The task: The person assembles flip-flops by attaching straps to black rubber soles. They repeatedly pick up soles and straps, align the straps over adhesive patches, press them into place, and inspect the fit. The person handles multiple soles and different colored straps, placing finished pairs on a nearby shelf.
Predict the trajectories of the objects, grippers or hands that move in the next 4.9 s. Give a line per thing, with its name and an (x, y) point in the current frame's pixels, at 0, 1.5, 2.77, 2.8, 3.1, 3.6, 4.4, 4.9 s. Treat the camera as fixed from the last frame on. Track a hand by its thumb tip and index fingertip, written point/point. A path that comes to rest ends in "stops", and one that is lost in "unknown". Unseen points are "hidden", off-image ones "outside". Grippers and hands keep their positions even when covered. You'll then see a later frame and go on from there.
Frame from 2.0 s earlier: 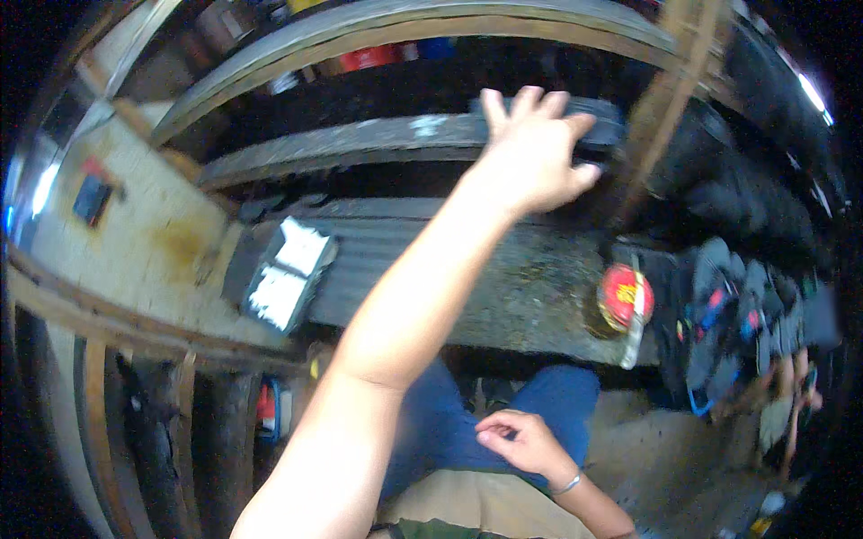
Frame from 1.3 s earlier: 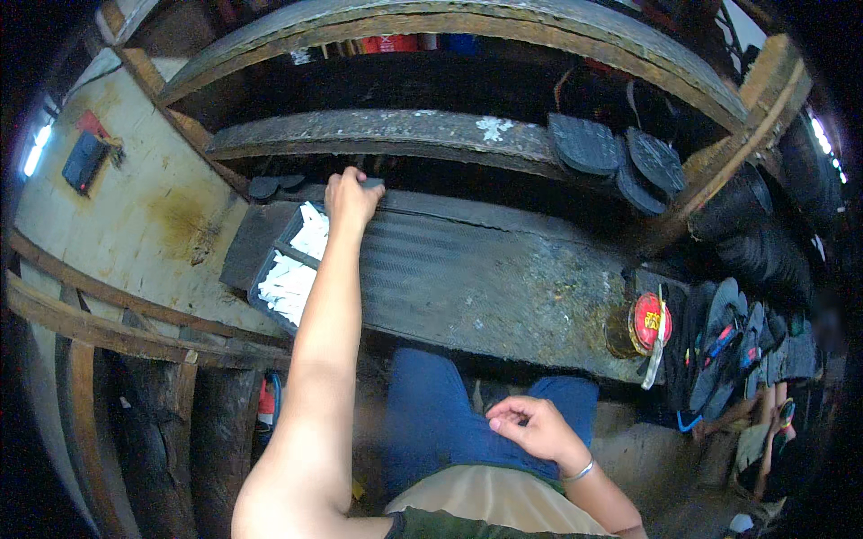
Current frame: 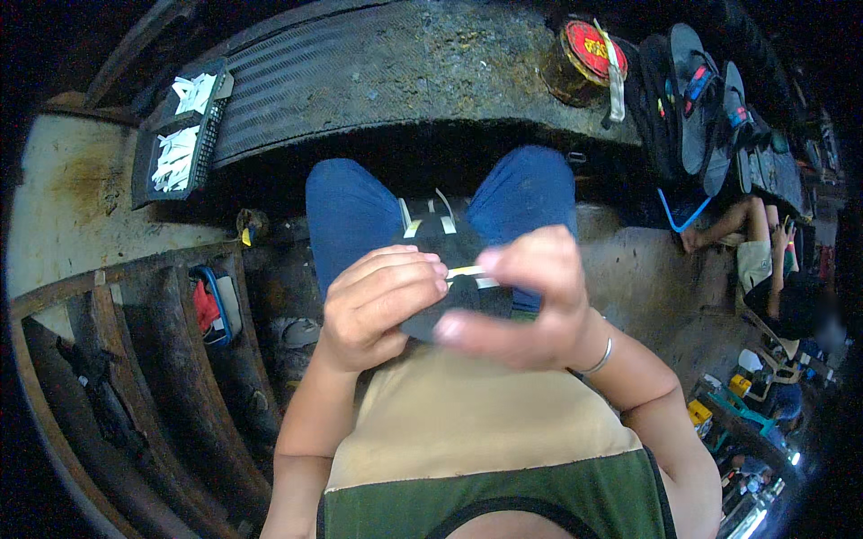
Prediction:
black flip-flop with gray-white striped strap: (445, 263) (446, 309) (448, 298) (446, 292) (393, 163) (402, 136) (397, 133) (395, 120)
left hand: (422, 308)/(440, 285) (420, 366)/(432, 365) (425, 361)/(456, 355) (420, 350)/(456, 341) (281, 66)/(260, 43) (334, 164)/(327, 121) (384, 177)/(290, 112) (384, 186)/(294, 125)
right hand: (465, 321)/(453, 314) (438, 260)/(454, 250) (521, 336)/(494, 292) (514, 307)/(494, 249) (427, 232)/(456, 118) (425, 153)/(458, 79) (462, 186)/(426, 177) (473, 157)/(442, 151)

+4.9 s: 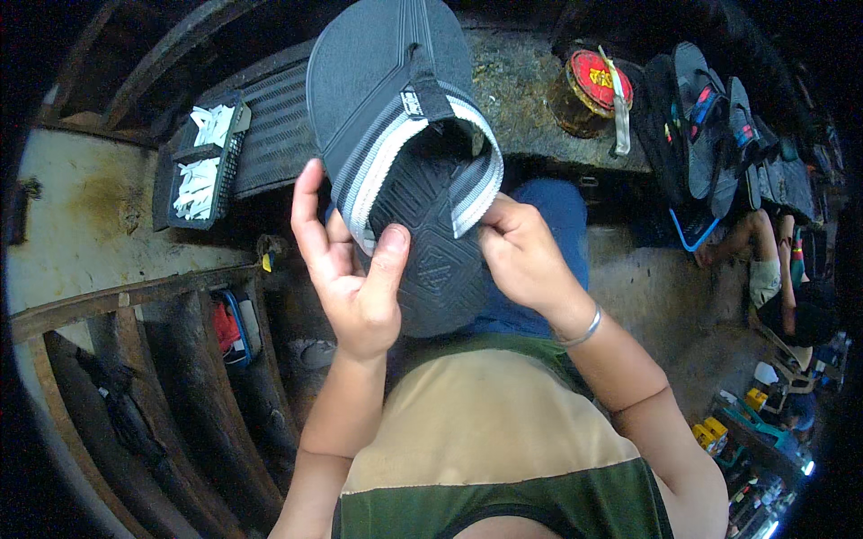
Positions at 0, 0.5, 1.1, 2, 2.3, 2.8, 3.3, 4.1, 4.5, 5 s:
black flip-flop with gray-white striped strap: (407, 168) (423, 247) (460, 235) (447, 247) (441, 255) (427, 248) (427, 244) (395, 177) (398, 158) (364, 83)
left hand: (397, 235)/(312, 174) (372, 226)/(337, 180) (386, 239)/(393, 185) (396, 254)/(402, 224) (382, 253)/(388, 228) (417, 241)/(418, 237) (415, 255)/(410, 218) (343, 225)/(314, 185) (352, 207)/(312, 163) (356, 124)/(291, 87)
right hand: (482, 200)/(453, 195) (457, 211)/(435, 196) (466, 216)/(451, 197) (429, 278)/(432, 238) (425, 289)/(428, 255) (414, 270)/(414, 245) (441, 234)/(418, 220) (432, 244)/(431, 226) (430, 236)/(431, 214) (449, 126)/(455, 95)

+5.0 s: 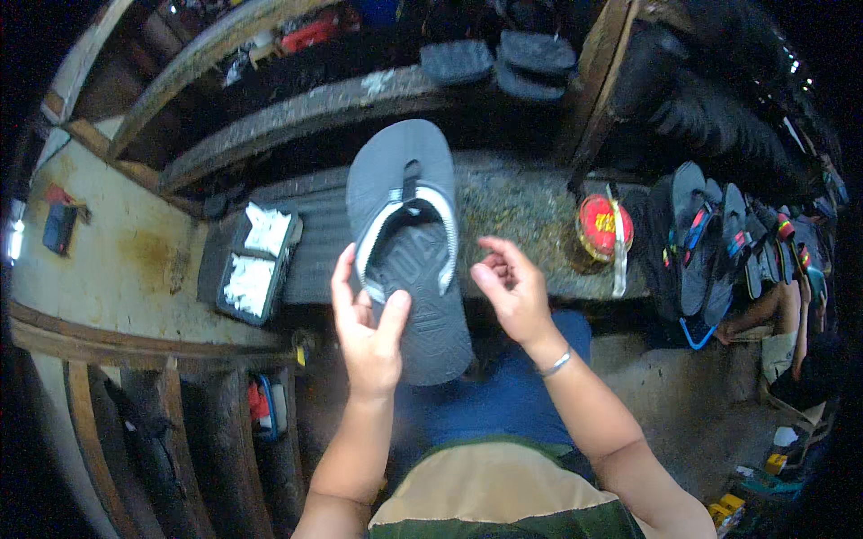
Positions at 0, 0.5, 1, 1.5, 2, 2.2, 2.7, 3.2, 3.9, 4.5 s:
black flip-flop with gray-white striped strap: (409, 251) (461, 49) stops
black flip-flop with yellow-brown striped strap: hidden hidden (233, 192) (239, 188) (367, 166) (450, 207) (436, 369) (460, 405) (487, 451) (488, 448)
black flip-flop with yellow-brown striped strap: hidden hidden (210, 203) (257, 190) (322, 175) (378, 227) (365, 239) stops
left hand: (402, 288)/(350, 241) (449, 26)/(423, 35) (217, 201)/(212, 204) (232, 185)/(225, 188) (352, 188)/(333, 193) (403, 276)/(395, 270) (389, 337)/(409, 300) (438, 415)/(437, 407) (453, 482)/(463, 486) (456, 490)/(469, 492)
right hand: (474, 277)/(480, 246) (477, 271)/(478, 261) (487, 271)/(487, 260) (491, 273)/(491, 260) (464, 242)/(466, 236) (460, 245)/(464, 229) (546, 403)/(514, 379) (495, 443)/(484, 425) (477, 402)/(483, 397) (479, 402)/(488, 389)

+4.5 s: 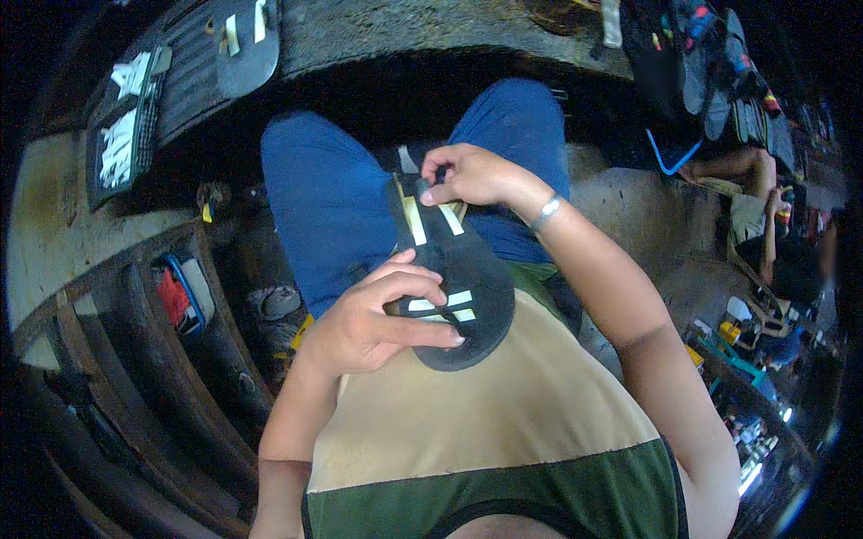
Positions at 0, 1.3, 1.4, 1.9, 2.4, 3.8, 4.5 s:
black flip-flop with yellow-brown striped strap: (448, 267) (430, 259) (428, 258) (314, 144) (349, 8) outside (389, 118)
left hand: (416, 336)/(436, 337) (410, 323)/(436, 278) (412, 326)/(445, 298) (174, 161)/(251, 73) (287, 46)/(266, 31) (365, 64)/outside (373, 104)/(330, 37)
right hand: (424, 204)/(434, 188) (459, 351)/(462, 336) (469, 357)/(467, 342) (427, 263)/(440, 103) (386, 81)/outside (481, 33)/(433, 35) (408, 101)/(401, 52)

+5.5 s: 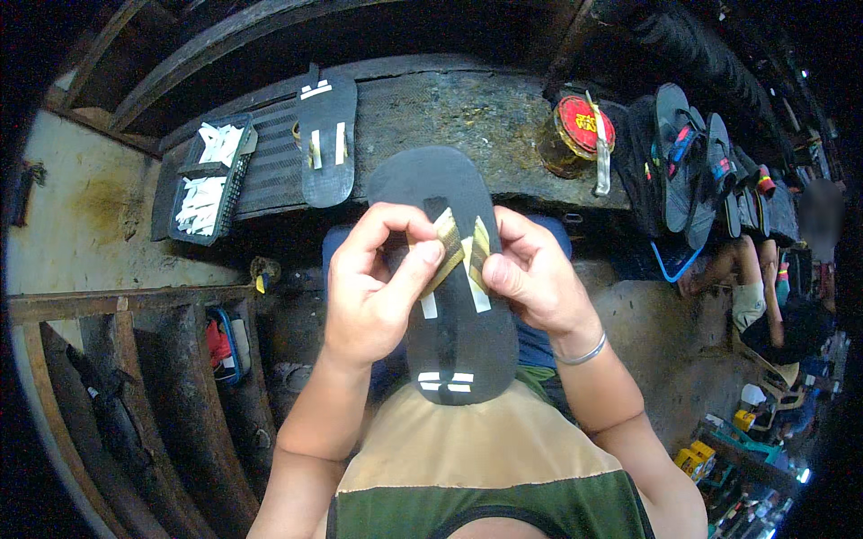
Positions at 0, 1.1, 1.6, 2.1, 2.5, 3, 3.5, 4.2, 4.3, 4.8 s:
black flip-flop with yellow-brown striped strap: (448, 275) (463, 282) (452, 285) (436, 280) (333, 156) outside outside outside hidden hidden
black flip-flop with yellow-brown striped strap: (326, 137) (326, 137) (326, 137) (326, 137) (326, 137) (326, 137) (326, 137) (450, 247) (444, 258) (444, 342)
left hand: (435, 249)/(430, 238) (422, 240)/(435, 217) (414, 242)/(424, 230) (444, 262)/(431, 250) (156, 237)/(175, 164) outside (333, 137)/(278, 109) (342, 311)/(318, 208) (385, 300)/(325, 231) (431, 367)/(437, 354)
right hand: (486, 257)/(462, 236) (457, 296)/(450, 281) (446, 286)/(441, 278) (423, 281)/(420, 273) (528, 191)/(530, 147) (459, 317)/(453, 304) (464, 291)/(460, 283) (506, 245)/(483, 197) (479, 273)/(469, 243) (463, 409)/(458, 401)

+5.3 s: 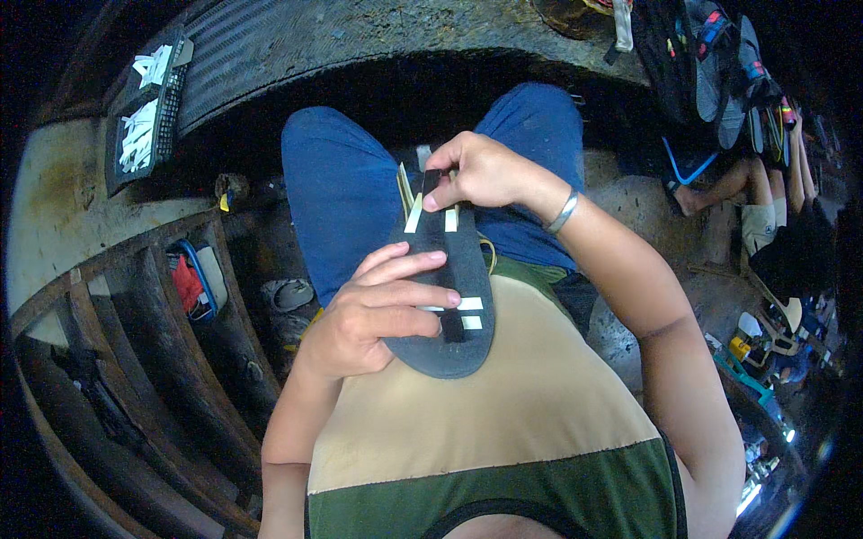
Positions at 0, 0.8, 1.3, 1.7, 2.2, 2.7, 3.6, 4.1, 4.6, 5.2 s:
black flip-flop with yellow-brown striped strap: (442, 272) (443, 266) (433, 262) (413, 268) (403, 48) (392, 60) (383, 45) (468, 142) (427, 121) (462, 122)
left hand: (410, 332)/(430, 330) (414, 346)/(423, 332) (416, 322)/(440, 280) (381, 286)/(403, 256) (313, 112)/(276, 67) (304, 65)/(269, 20) (368, 75)/(253, 21) (370, 122)/(400, 65) (426, 128)/(342, 44) (414, 52)/(381, 31)
right hand: (434, 204)/(434, 195) (432, 161)/(449, 148) (461, 342)/(465, 332) (515, 264)/(486, 141) (422, 89)/(442, 18) (419, 89)/(444, 14) (465, 111)/(418, 100) (470, 86)/(423, 86) (446, 81)/(416, 68) (417, 95)/(417, 122)

